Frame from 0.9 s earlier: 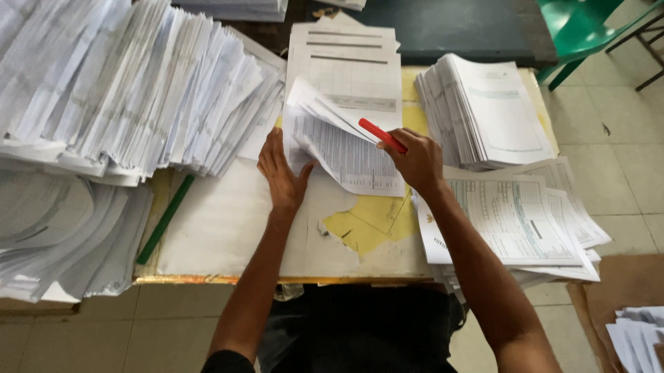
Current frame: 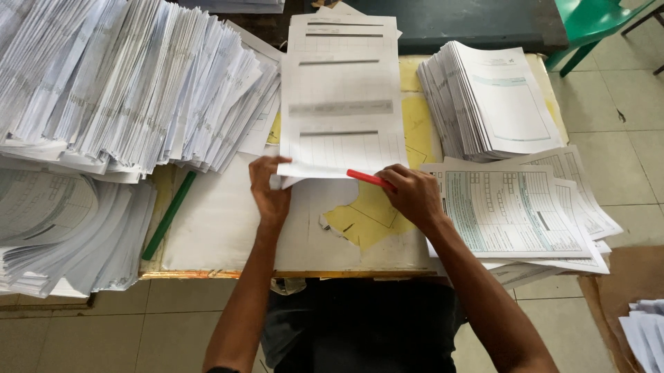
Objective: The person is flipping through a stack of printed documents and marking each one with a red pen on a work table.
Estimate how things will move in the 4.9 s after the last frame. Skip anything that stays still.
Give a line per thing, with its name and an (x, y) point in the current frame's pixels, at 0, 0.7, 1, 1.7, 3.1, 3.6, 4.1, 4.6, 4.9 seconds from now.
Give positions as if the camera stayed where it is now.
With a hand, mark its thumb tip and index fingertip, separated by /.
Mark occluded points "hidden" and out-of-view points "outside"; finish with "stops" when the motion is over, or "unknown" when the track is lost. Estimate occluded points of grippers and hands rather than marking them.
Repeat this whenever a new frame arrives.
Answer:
red pen: (370, 179) (335, 246) (328, 237) (328, 230) (316, 228) (376, 168) (323, 248) (424, 227) (564, 254)
printed form sheet with teal panels: (334, 170) (323, 201) (324, 200) (326, 196) (308, 193) (308, 190) (311, 186) (397, 185) (562, 203)
left hand: (304, 168)/(289, 170) (270, 222)/(245, 202) (275, 200)/(260, 185) (286, 175)/(278, 174) (274, 172)/(269, 170) (268, 171)/(263, 168) (264, 168)/(260, 163) (332, 168)/(336, 162) (359, 172)/(363, 145)
right hand: (382, 185)/(380, 178) (341, 244)/(334, 231) (331, 239)/(325, 225) (329, 235)/(324, 219) (331, 243)/(309, 223) (383, 188)/(373, 166) (343, 254)/(328, 253) (412, 238)/(415, 223) (536, 253)/(546, 239)

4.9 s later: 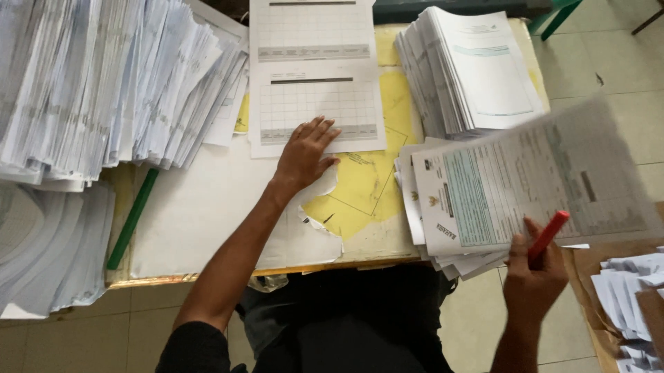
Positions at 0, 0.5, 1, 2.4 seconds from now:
red pen: (547, 236) (501, 231) (336, 245) (334, 236)
printed form sheet with teal panels: (545, 184) (502, 202) stops
printed form sheet with teal panels: (314, 70) (313, 74) (325, 205) (316, 210)
left hand: (337, 159)/(339, 129) (327, 134)/(323, 139) (313, 151)/(311, 145) (278, 178)/(275, 176)
right hand: (519, 237)/(529, 222) (485, 236)/(490, 220) (346, 245)/(335, 229) (339, 238)/(329, 220)

